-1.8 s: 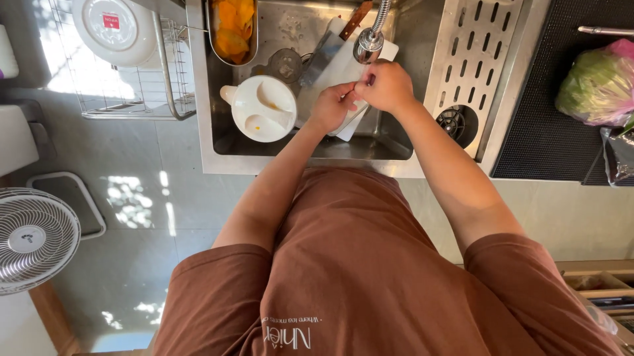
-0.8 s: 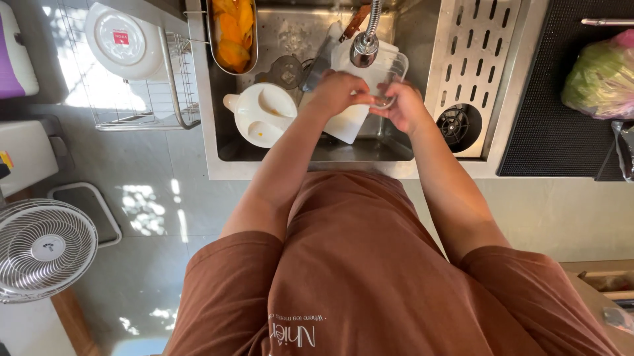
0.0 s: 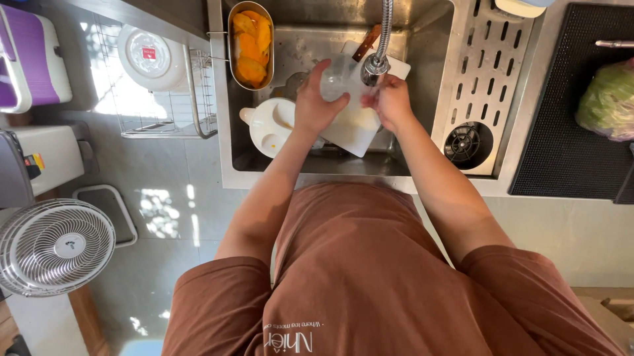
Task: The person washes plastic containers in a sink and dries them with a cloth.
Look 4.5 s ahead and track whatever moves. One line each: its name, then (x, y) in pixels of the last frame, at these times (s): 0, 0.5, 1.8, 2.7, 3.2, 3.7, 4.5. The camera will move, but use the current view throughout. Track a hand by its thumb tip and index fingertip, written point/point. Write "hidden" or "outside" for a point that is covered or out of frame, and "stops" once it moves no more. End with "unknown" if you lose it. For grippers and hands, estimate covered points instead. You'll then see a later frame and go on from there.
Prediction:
clear plastic container: (346, 81) (363, 107) (356, 120) (354, 105) (383, 109) (349, 83) (380, 121)
left hand: (345, 94)/(324, 61) (355, 70)/(355, 56) (337, 123)/(329, 93) (366, 113)/(351, 83) (369, 92)/(362, 88) (325, 96)/(313, 70) (363, 88)/(363, 91)
right hand: (381, 75)/(374, 82) (372, 88)/(356, 90) (353, 99)/(364, 96) (377, 92)/(367, 86) (437, 106)/(428, 119) (382, 117)/(382, 114) (431, 132)/(429, 134)

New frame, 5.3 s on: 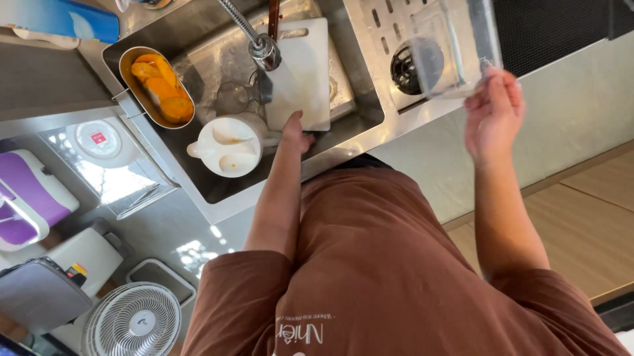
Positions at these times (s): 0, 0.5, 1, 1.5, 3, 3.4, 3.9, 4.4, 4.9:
clear plastic container: (455, 47) (499, 35) stops
clear plastic lid: hidden hidden hidden hidden (281, 72) (277, 85) (293, 56) (292, 80) (271, 80)
white cutting board: (298, 76) (297, 75) (289, 76) (251, 71) (284, 65) stops
left hand: (299, 112)/(301, 117) (303, 112)/(310, 112) (307, 114)/(313, 109) (298, 104)/(283, 104) (264, 77)/(262, 63) (262, 79)/(269, 61) (288, 74)/(279, 62) (241, 83)/(257, 68) (243, 91)/(237, 74)
right hand: (497, 79)/(493, 75) (423, 102)/(447, 75) (320, 90)/(324, 91) (277, 70)/(281, 64) (326, 72)/(326, 63) (265, 84)/(255, 61) (315, 61)/(306, 56) (267, 100)/(254, 82) (305, 71)/(297, 68)

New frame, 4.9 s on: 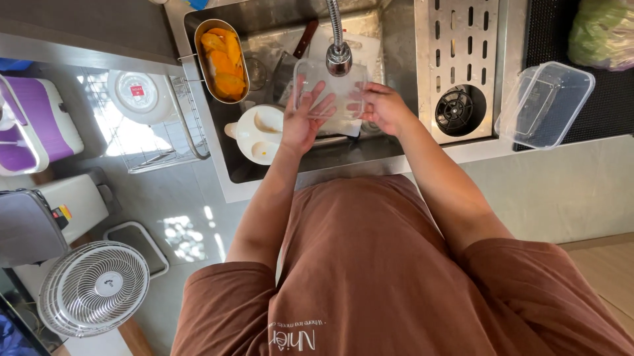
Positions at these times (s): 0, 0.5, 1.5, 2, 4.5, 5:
clear plastic lid: (330, 90) (368, 91) (335, 127) (361, 130) hidden hidden
left hand: (305, 92)/(301, 75) (324, 78)/(335, 92) (316, 140)/(324, 131) (322, 145)/(331, 136) outside outside
right hand: (363, 91)/(355, 86) (408, 92)/(405, 82) outside (403, 117)/(392, 76) unknown

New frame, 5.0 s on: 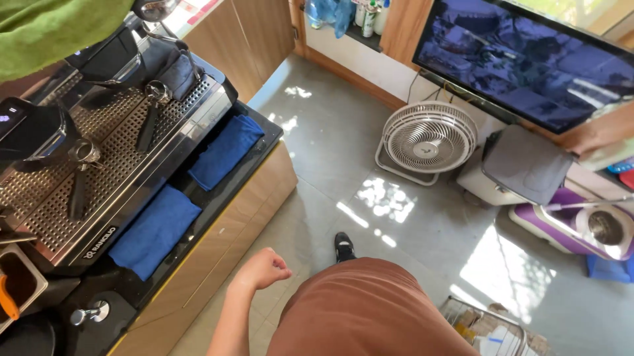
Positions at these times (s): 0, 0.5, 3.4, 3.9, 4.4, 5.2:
green cloth: (54, 30) (54, 30) (71, 29) (127, 301) outside outside
left hand: (291, 274)/(284, 272) (246, 253)/(241, 252) outside (131, 340)/(111, 346) outside outside

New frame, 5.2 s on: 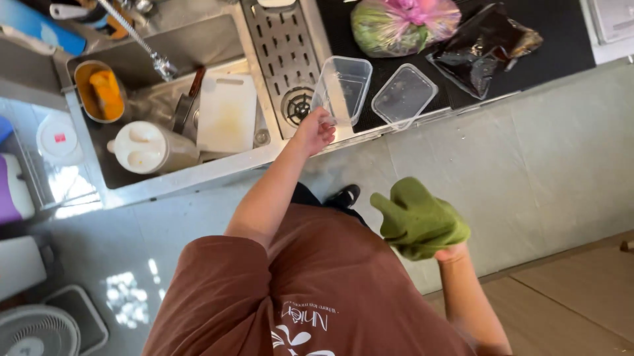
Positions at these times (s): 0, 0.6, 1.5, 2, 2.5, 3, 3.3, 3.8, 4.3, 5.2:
clear plastic container: (342, 91) (207, 78) (162, 61) (225, 51) (246, 33) (223, 46) (296, 63) (236, 70) (238, 70) (263, 94)
green cloth: (420, 219) (379, 157) (281, 134) (255, 105) (273, 85) (250, 90) (279, 112) (268, 123) (283, 105) (281, 132)
left hand: (325, 111)/(326, 117) (195, 95)/(219, 101) (178, 82)/(153, 56) (217, 60)/(221, 31) (242, 112)/(228, 53) (201, 75)/(185, 21) (260, 106)/(261, 71) (207, 57)/(231, 40) (230, 91)/(253, 79) (257, 104)/(275, 61)
right hand: (445, 209)/(427, 199) (394, 133)/(370, 130) (248, 148)/(255, 108) (245, 96)/(247, 90) (268, 72)/(280, 57) (234, 131)/(235, 112) (256, 128)/(256, 109) (258, 148)/(255, 127) (288, 122)/(291, 91) (264, 138)/(256, 124)

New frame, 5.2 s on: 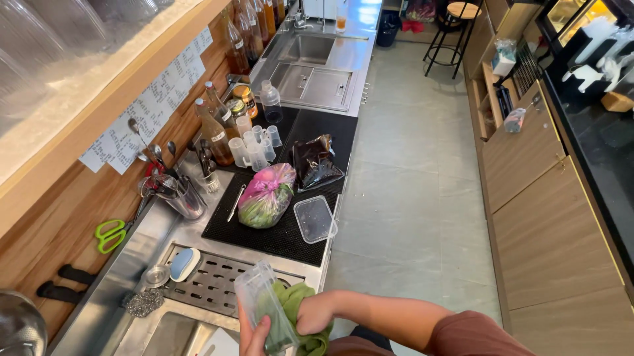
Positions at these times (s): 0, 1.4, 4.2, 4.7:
clear plastic container: (266, 305) (288, 284) hidden hidden
green cloth: (294, 316) (319, 294) hidden hidden
left hand: (267, 316)/(245, 284) (307, 318)/(266, 278) unknown
right hand: (291, 334)/(274, 336) (303, 286)/(296, 281) unknown

